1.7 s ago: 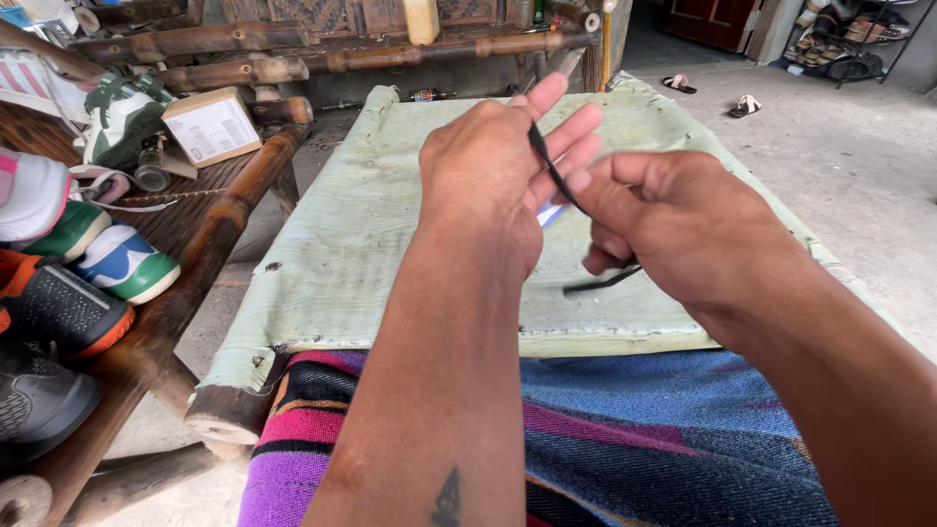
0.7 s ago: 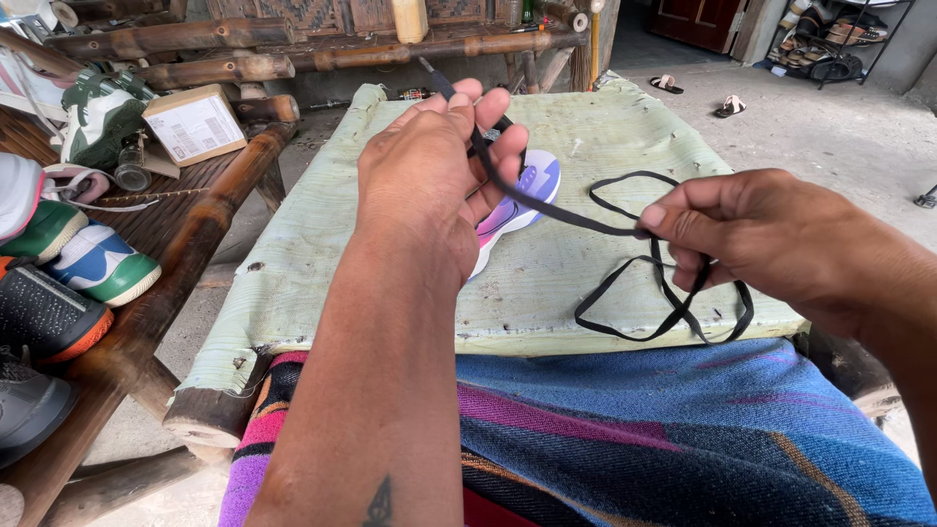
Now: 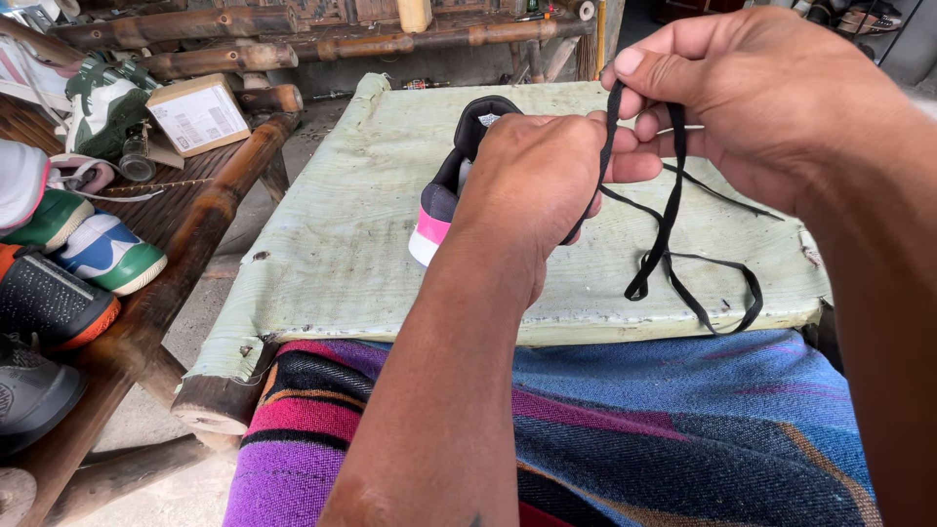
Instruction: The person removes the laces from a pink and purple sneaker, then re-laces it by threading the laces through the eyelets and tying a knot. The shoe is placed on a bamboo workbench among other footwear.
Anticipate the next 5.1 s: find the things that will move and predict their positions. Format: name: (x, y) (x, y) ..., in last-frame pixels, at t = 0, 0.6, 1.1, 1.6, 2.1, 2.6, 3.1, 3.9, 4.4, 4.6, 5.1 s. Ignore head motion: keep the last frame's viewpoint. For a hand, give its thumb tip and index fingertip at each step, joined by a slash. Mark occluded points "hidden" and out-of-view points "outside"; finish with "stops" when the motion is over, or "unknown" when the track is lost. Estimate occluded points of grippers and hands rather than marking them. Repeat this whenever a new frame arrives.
black shoelace: (671, 212) (654, 193) (605, 233) (677, 202) (682, 192) (534, 174) (650, 217) (646, 209) (592, 189) (545, 171) (567, 205)
left hand: (605, 116)/(639, 144) (558, 91)/(581, 114) (477, 89)/(509, 110) (569, 137)/(587, 179) (569, 122)/(593, 145) (477, 132)/(503, 129) (500, 137)/(536, 160) (598, 119)/(622, 175) (499, 131)/(541, 163) (482, 149)/(523, 167) (497, 115)/(548, 152)
right hand: (634, 63)/(617, 86) (632, 88)/(626, 98) (535, 156)/(521, 169) (610, 138)/(610, 156) (624, 110)/(625, 126) (553, 190)/(564, 214) (571, 155)/(568, 172) (623, 109)/(628, 127) (575, 156)/(569, 156) (552, 162)/(558, 163) (579, 190)/(574, 209)

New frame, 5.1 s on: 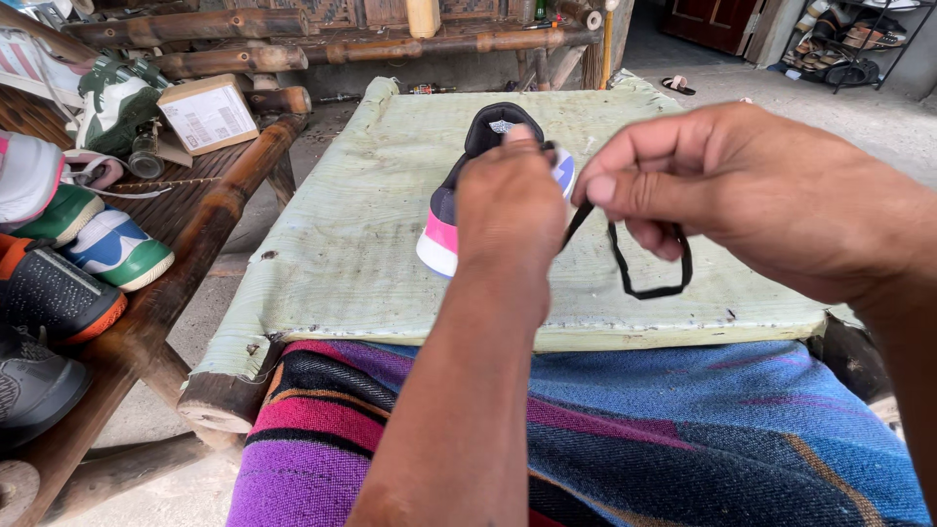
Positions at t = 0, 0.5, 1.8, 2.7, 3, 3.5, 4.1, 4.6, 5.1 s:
black shoelace: (584, 212) (622, 253) (544, 161) (651, 157) (673, 153) (541, 234) (667, 162) (576, 156) (553, 160)
left hand: (516, 122)/(565, 159) (599, 125)/(613, 183) (506, 121)/(552, 125) (626, 134)/(653, 179) (634, 110)/(667, 181) (454, 139)/(504, 158) (653, 114)/(681, 201) (518, 126)/(569, 165) (489, 138)/(531, 173)
right hand: (597, 198)/(592, 217) (638, 133)/(631, 135) (581, 185)/(557, 169) (670, 111)/(653, 115) (678, 96)/(671, 100) (575, 250)/(584, 269) (681, 131)/(668, 154) (622, 181)/(611, 188) (603, 159)/(590, 198)

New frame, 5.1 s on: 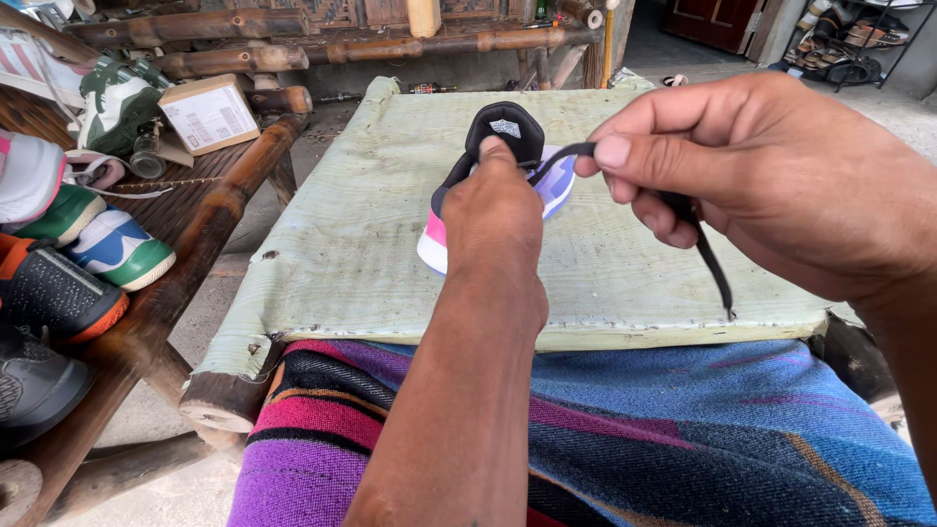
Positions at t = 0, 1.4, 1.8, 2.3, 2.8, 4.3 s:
black shoelace: (553, 158) (570, 148) (543, 204) hidden hidden hidden
pink and purple sneaker: (495, 187) (495, 187) (495, 187) (495, 187) (495, 187) (473, 173)
left hand: (490, 136)/(531, 171) (540, 134)/(588, 168) (465, 127)/(513, 150) (488, 174)/(475, 185) (498, 182)/(489, 201) (470, 174)/(477, 205)
right hand: (604, 157)/(591, 196) (642, 168)/(630, 181) (596, 223)/(586, 238) (583, 282)/(582, 302) (580, 280)/(578, 302) (488, 164)/(537, 190)

